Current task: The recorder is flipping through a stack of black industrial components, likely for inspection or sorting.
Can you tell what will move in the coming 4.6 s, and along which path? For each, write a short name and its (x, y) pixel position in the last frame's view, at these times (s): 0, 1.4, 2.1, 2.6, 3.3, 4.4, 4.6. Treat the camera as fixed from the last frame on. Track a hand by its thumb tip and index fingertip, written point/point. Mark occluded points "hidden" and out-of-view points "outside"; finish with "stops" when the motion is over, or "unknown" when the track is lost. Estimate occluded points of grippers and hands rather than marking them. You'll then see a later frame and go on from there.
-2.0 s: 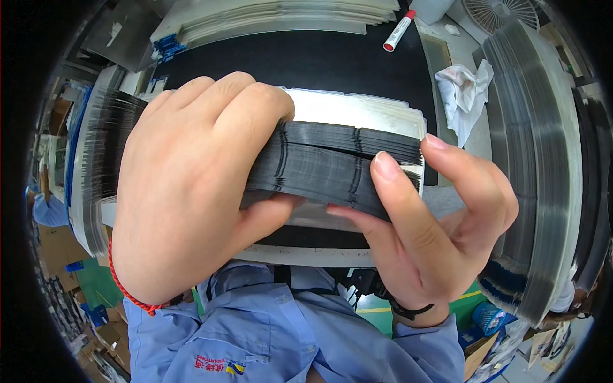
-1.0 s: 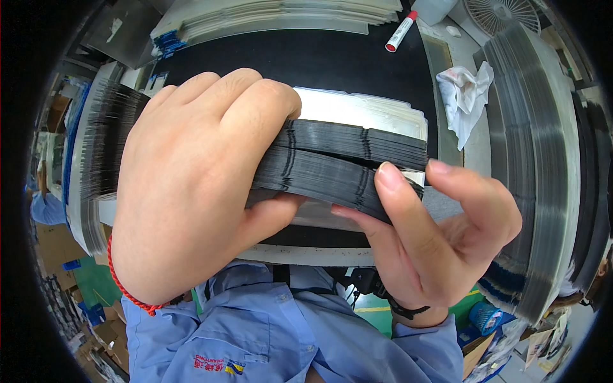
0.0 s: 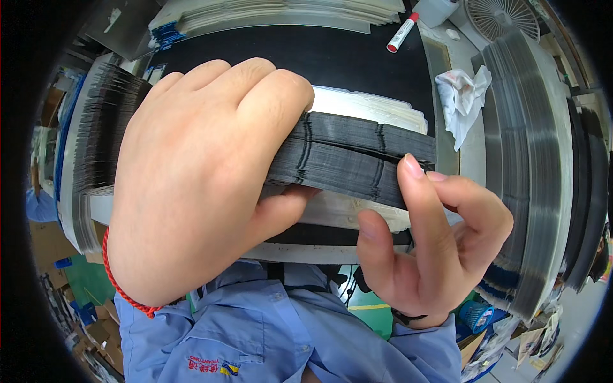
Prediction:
stack of black perforated sheets: (326, 155) (365, 153) (371, 149) (354, 149) (342, 148) (342, 144) (345, 144)
left hand: (255, 178)/(284, 112) (301, 187)/(341, 103) (299, 171)/(336, 103) (289, 175)/(322, 103) (280, 176)/(313, 103) (278, 173)/(315, 99) (280, 168)/(318, 95)
right hand: (361, 215)/(398, 166) (422, 167)/(412, 149) (409, 150)/(403, 143) (389, 165)/(384, 141) (383, 145)/(379, 139) (393, 143)/(391, 132) (400, 141)/(391, 125)

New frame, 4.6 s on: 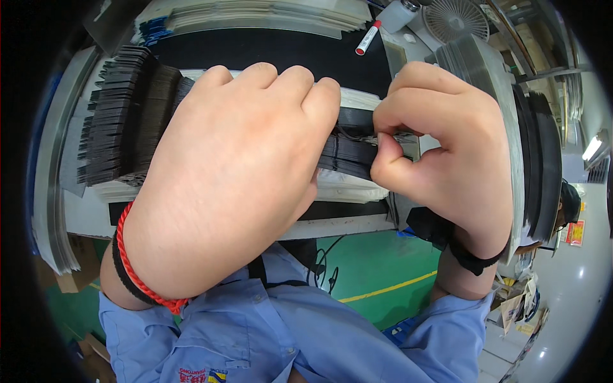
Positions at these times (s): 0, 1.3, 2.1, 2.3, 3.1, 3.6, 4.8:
stack of black perforated sheets: (345, 144) (278, 156) (286, 162) (288, 161) (290, 162) (289, 166) (302, 161)
left hand: (280, 168)/(318, 95) (231, 191)/(253, 101) (234, 196)/(264, 99) (237, 196)/(265, 100) (237, 200)/(264, 102) (247, 203)/(269, 103) (254, 198)/(266, 112)
right hand: (400, 141)/(391, 125) (346, 264)/(348, 232) (339, 204)/(341, 168) (340, 203)/(342, 166) (348, 205)/(347, 173) (365, 186)/(342, 159) (359, 153)/(357, 151)

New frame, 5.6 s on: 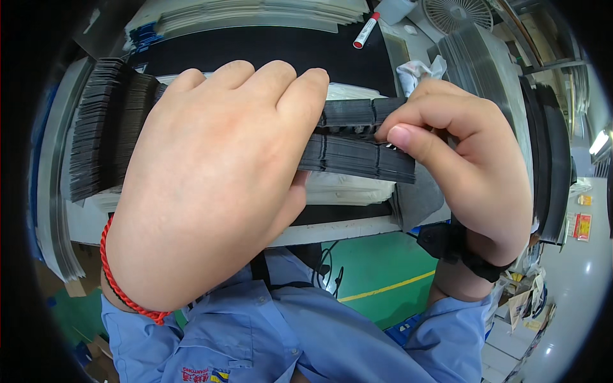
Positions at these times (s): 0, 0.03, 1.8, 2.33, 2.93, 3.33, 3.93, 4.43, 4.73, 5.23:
left hand: (271, 176)/(313, 81) (272, 176)/(313, 82) (273, 169)/(315, 77) (271, 170)/(312, 79) (271, 170)/(311, 80) (271, 169)/(311, 78) (271, 174)/(310, 81) (273, 166)/(314, 78) stops
right hand: (395, 135)/(389, 135) (396, 134)/(391, 133) (398, 128)/(404, 111) (401, 141)/(402, 117) (394, 136)/(395, 115) (394, 134)/(387, 98) (391, 142)/(378, 104) (391, 136)/(393, 88) (407, 129)/(418, 76) (459, 273)/(474, 245)

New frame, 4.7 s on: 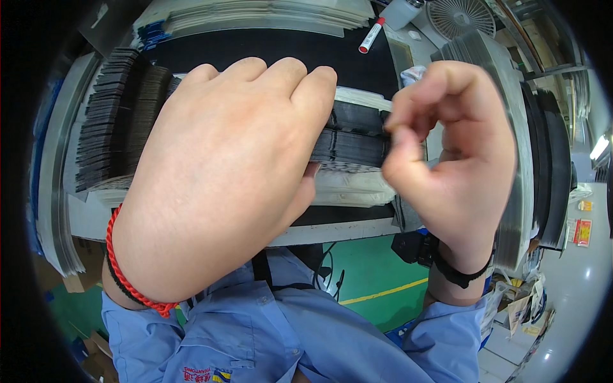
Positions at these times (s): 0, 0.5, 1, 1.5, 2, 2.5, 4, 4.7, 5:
stack of black perforated sheets: (341, 135) (341, 136) (340, 137) (335, 139) (336, 141) (337, 149) (340, 139) stops
left hand: (282, 166)/(321, 79) (280, 164)/(325, 77) (267, 165)/(321, 76) (261, 169)/(320, 75) (263, 171)/(321, 76) (274, 178)/(326, 81) (279, 168)/(323, 78) stops
right hand: (413, 134)/(425, 83) (462, 273)/(476, 246) (390, 181)/(401, 142) (379, 195)/(395, 154) (401, 165)/(392, 146) (392, 180)/(386, 161) (399, 138)/(386, 131) (399, 141)/(384, 131) (401, 143)/(384, 125)

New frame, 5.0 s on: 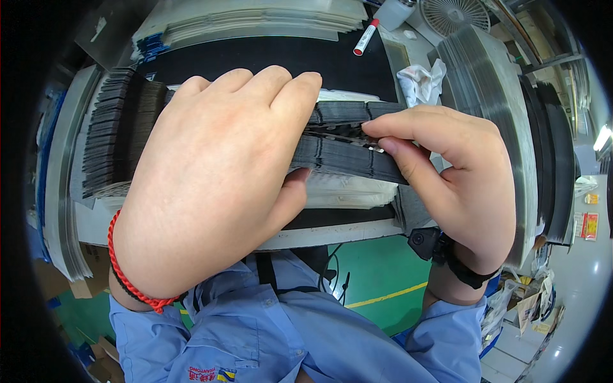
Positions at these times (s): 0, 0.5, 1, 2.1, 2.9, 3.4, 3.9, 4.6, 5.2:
left hand: (274, 172)/(311, 82) (273, 174)/(309, 82) (275, 174)/(311, 81) (265, 171)/(310, 79) (260, 169)/(306, 78) (256, 164)/(310, 76) (251, 159)/(311, 74) (253, 158)/(311, 73) (255, 161)/(310, 73)
right hand: (391, 142)/(372, 125) (381, 145)/(372, 129) (387, 143)/(377, 130) (422, 133)/(409, 118) (379, 217)/(413, 170) (365, 168)/(380, 141) (365, 173)/(377, 151) (368, 173)/(378, 152) (369, 170)/(378, 149)

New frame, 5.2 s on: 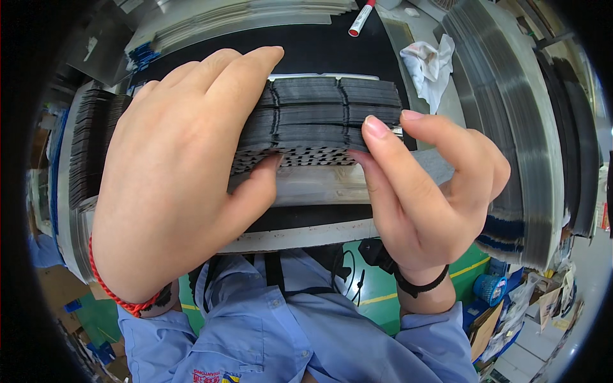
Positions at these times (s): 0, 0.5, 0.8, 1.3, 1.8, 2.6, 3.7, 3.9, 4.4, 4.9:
stack of black perforated sheets: (297, 119) (297, 123) (302, 123) (306, 123) (312, 126) (308, 130) stops
left hand: (229, 159)/(275, 55) (231, 162)/(273, 59) (236, 167)/(275, 58) (269, 148)/(269, 54) (264, 157)/(270, 53) stops
right hand: (364, 160)/(362, 133) (371, 174)/(361, 147) (386, 183)/(368, 160) (361, 207)/(358, 171) (380, 156)/(368, 128) (386, 181)/(365, 140) (380, 153)/(370, 131) (382, 147)/(365, 125) (386, 146)/(373, 128) (462, 169)/(461, 169)

